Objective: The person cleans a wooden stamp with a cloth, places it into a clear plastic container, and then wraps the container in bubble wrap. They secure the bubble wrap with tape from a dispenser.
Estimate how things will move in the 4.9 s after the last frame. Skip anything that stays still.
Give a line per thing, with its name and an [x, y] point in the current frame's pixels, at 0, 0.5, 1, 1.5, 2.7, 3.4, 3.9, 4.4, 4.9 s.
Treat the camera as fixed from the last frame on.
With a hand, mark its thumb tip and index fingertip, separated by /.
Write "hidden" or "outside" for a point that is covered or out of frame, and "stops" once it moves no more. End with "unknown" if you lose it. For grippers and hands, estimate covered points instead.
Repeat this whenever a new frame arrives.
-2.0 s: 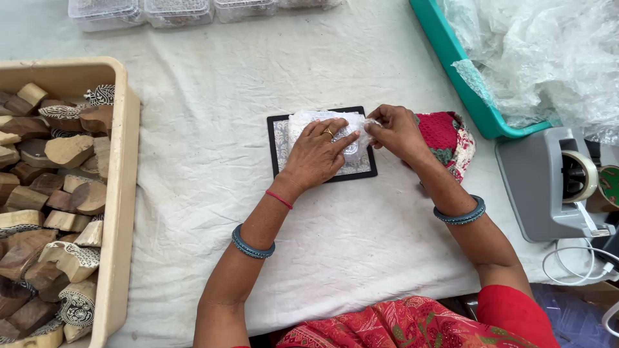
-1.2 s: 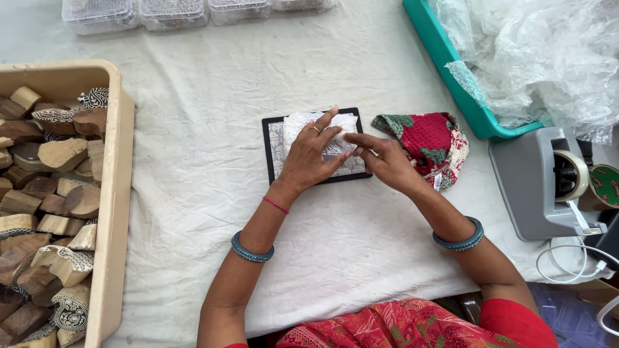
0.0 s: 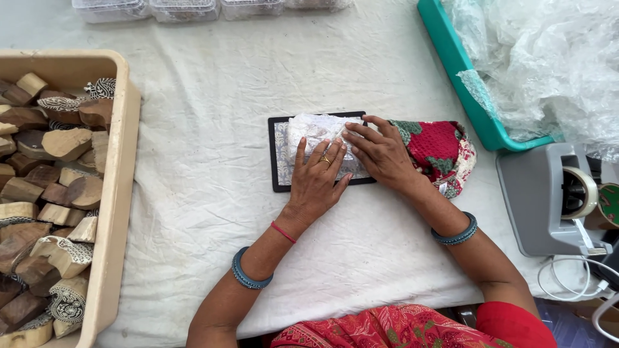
strip of clear tape: hidden hidden hidden [604, 232] outside [613, 240] [340, 131] [328, 130] [326, 131]
right hand: [352, 150]/[345, 134] [382, 142]/[377, 128] [374, 139]/[369, 124] outside outside outside [343, 126]/[350, 132] [335, 130]/[343, 131] [330, 134]/[357, 117]

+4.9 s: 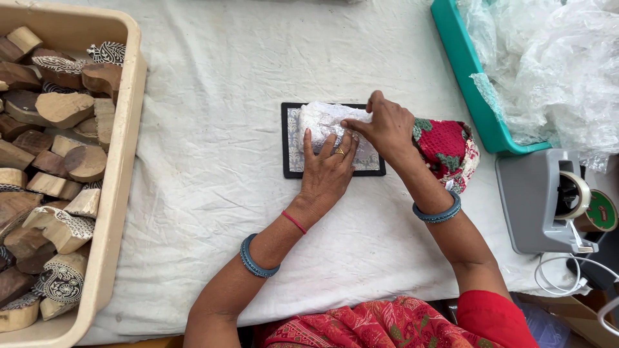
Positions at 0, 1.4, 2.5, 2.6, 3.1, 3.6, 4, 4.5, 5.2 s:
bubble-wrapped plastic box of stamps: [334, 128] [345, 126] [335, 130] [338, 132] [343, 128] [350, 126] [384, 35] outside outside
left hand: [350, 164]/[355, 136] [292, 110]/[293, 103] [322, 154]/[290, 105] [318, 145]/[291, 103] [283, 120]/[287, 99] [274, 122]/[283, 105] [279, 122]/[285, 108] [298, 129]/[301, 116] [304, 132]/[307, 117]
right hand: [342, 127]/[370, 112] [366, 127]/[372, 111] [349, 160]/[351, 101] [350, 160]/[352, 100] [352, 155]/[360, 93] [337, 160]/[324, 103] [383, 82]/[364, 16] outside outside

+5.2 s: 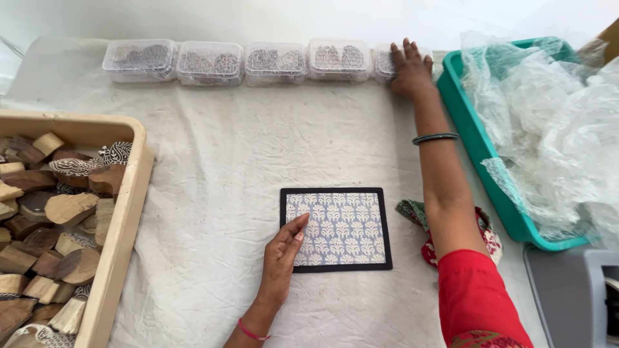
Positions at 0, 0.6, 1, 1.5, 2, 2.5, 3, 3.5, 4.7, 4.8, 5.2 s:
bubble-wrapped plastic box of stamps: [399, 62] [407, 91] stops
red and green patterned cloth: [440, 235] [440, 235] [478, 272] outside stops
left hand: [301, 234]/[306, 215] [315, 259]/[318, 241] [320, 295]/[323, 273] outside outside unknown
right hand: [397, 83]/[393, 42] [374, 226]/[354, 204] [435, 292]/[435, 278] [309, 276]/[301, 249] [307, 278]/[300, 254] [314, 266]/[304, 243] [319, 271]/[307, 251] [320, 274]/[309, 252] [289, 210]/[291, 201] [249, 233]/[250, 220] outside

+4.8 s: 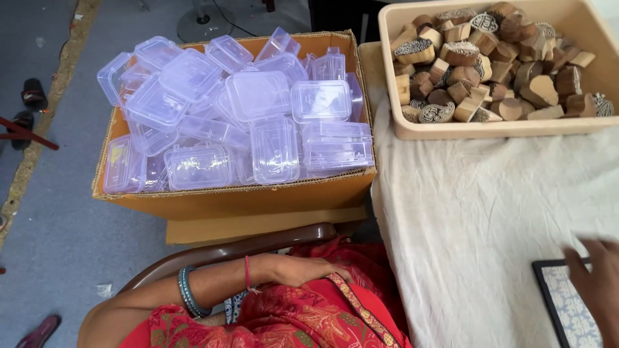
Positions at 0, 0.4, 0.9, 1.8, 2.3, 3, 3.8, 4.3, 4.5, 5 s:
empty clear hinged plastic box: [321, 101] [323, 100] [338, 92] [600, 287] [602, 279] [607, 285] [618, 327] outside outside outside
left hand: [322, 295]/[338, 282] [313, 290]/[333, 270] [297, 286]/[318, 272] [422, 340]/outside outside outside [599, 323]/outside [573, 337]/outside [576, 338]/outside [605, 308]/outside
right hand: [568, 248]/[583, 247] [344, 107]/[346, 79] [342, 105]/[355, 78] outside outside outside outside outside outside outside

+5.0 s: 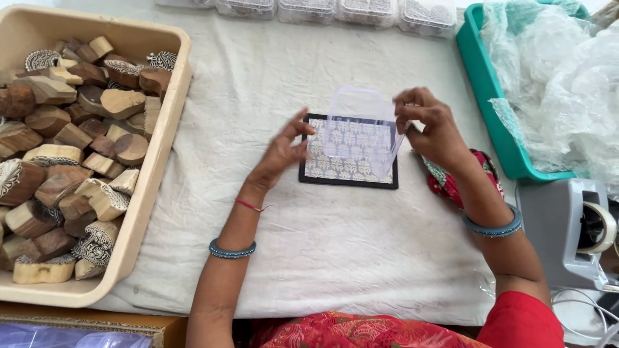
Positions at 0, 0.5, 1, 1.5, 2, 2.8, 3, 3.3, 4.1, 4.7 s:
red and green patterned cloth: [466, 179] [466, 179] [459, 175] [352, 125] [346, 132] [372, 139] [362, 146] [353, 138] [380, 158] [349, 136]
empty clear hinged plastic box: [363, 130] [353, 160] [345, 132] [338, 144] [332, 139] [321, 127] [322, 127] [324, 126] [333, 127] [305, 117]
left hand: [320, 161]/[305, 109] [361, 146]/[354, 107] [314, 112]/[329, 113] [312, 121]/[332, 119] [304, 120]/[319, 102] [298, 119]/[308, 99] [299, 121]/[308, 99] [302, 121]/[312, 100] [313, 120]/[326, 104] [268, 108]/[284, 90]
right hand: [398, 130]/[397, 132] [386, 123]/[378, 134] [450, 188]/[449, 163] [324, 127]/[323, 109] [331, 143]/[320, 135] [354, 148]/[346, 131] [340, 158]/[329, 144] [347, 141]/[342, 123] [348, 162]/[346, 154] [360, 137]/[352, 121]

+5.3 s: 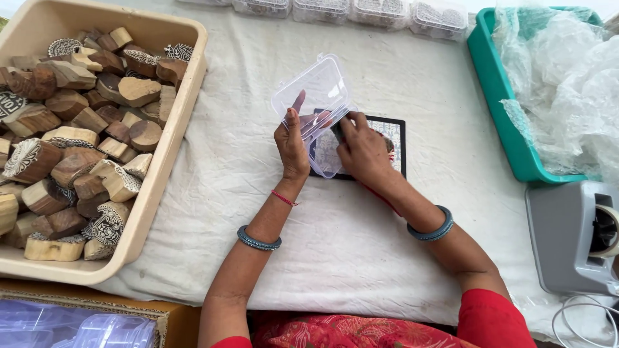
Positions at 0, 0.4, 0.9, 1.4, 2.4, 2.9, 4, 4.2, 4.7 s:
red and green patterned cloth: [372, 145] [362, 153] [361, 172] [404, 141] [404, 148] [386, 136] [500, 178] stops
empty clear hinged plastic box: [318, 116] [318, 118] [308, 98] [331, 114] [320, 106] [348, 99] [351, 118] [357, 117] [356, 113]
left hand: [290, 111]/[315, 113] [288, 107]/[314, 112] [263, 97]/[283, 79] [291, 104]/[312, 98] [289, 94]/[302, 86] [330, 116]/[331, 103] [335, 106]/[337, 98] [333, 105]/[333, 92] [355, 157]/[330, 114]
right hand: [345, 142]/[347, 117] [332, 175]/[326, 164] [368, 175]/[354, 175] [416, 120]/[410, 111] [418, 122]/[404, 101] [357, 152]/[347, 141] [477, 140]/[485, 113] [390, 127]/[396, 111] [382, 127]/[388, 125]

